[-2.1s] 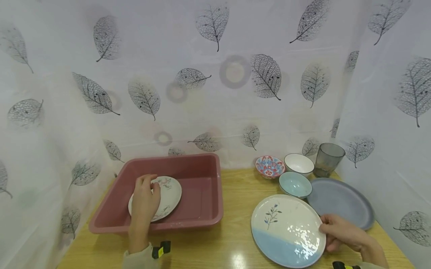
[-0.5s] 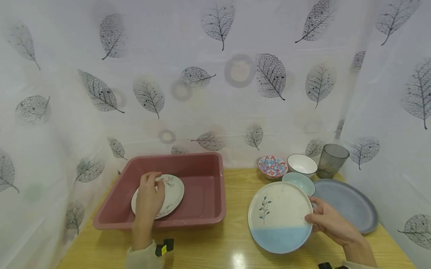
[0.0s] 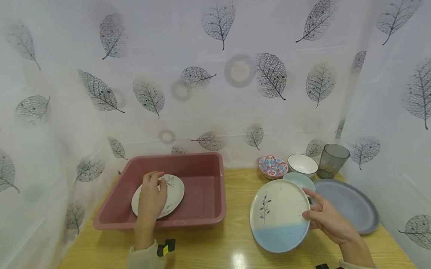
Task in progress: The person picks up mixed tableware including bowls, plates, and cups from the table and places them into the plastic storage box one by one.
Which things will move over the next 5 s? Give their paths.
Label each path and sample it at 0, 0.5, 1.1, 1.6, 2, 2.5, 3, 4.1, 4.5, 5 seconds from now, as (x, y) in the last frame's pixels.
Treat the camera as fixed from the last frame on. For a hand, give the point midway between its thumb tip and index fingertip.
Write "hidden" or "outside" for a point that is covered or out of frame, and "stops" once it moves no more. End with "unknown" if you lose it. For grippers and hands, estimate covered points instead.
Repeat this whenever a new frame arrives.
white and blue plate with sprig design: (280, 216) (285, 204) (283, 183) (273, 182) (265, 187) (258, 189) (246, 188) (220, 170) (202, 163) (176, 159)
left hand: (163, 177) (166, 177) (181, 172) (214, 179) (231, 186) (225, 186) (213, 183) (190, 175) (175, 172) (153, 171)
right hand: (303, 202) (311, 194) (314, 177) (306, 176) (298, 179) (289, 181) (280, 182) (259, 189) (247, 195) (237, 198)

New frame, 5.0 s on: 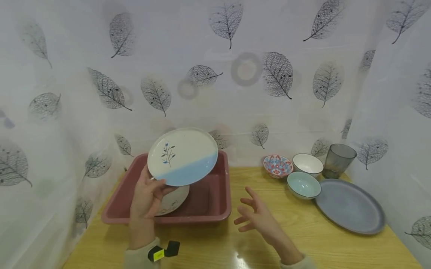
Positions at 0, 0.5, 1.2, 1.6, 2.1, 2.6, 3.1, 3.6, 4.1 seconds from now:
white and blue plate with sprig design: (182, 157) (166, 160) (157, 172) (155, 175) (156, 180) (159, 183) (159, 184) (157, 186) (158, 190)
left hand: (160, 168) (146, 172) (135, 181) (133, 184) (135, 187) (138, 188) (139, 188) (132, 194) (136, 201)
right hand: (243, 196) (232, 200) (228, 200) (226, 200) (224, 201) stops

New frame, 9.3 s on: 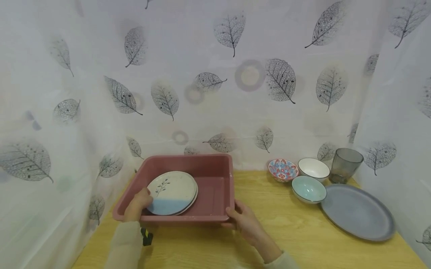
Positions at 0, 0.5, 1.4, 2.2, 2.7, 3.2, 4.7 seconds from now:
left hand: (148, 197) (142, 195) (138, 178) (164, 179) (165, 180) (168, 180) (171, 181)
right hand: (226, 205) (227, 205) (232, 206) (259, 197) (273, 193) (290, 186) (380, 202)

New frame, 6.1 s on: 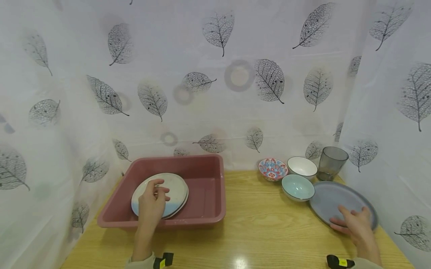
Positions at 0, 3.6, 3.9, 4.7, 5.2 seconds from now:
large gray plate: (343, 208) (349, 206) (349, 207) (361, 207) (362, 198)
right hand: (355, 206) (382, 224) (382, 221) (398, 215) (403, 205)

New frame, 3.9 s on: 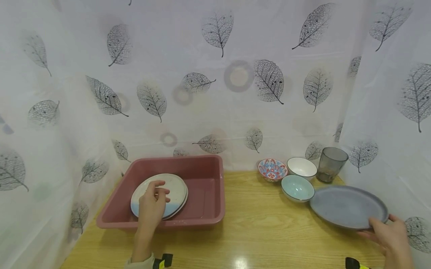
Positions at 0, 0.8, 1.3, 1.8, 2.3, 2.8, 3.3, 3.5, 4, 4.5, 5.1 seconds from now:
large gray plate: (349, 208) (361, 209) (363, 199) (343, 193) (320, 187) (293, 189) (271, 195) (266, 198) (258, 202) (256, 203) (255, 203)
left hand: (162, 186) (162, 185) (163, 185) (174, 186) (186, 188) (200, 193) (213, 193) (219, 196) (224, 200) stops
right hand: (382, 222) (398, 216) (402, 206) (384, 196) (357, 189) (326, 188) (303, 191) (297, 192) (289, 194) (286, 196) (285, 195)

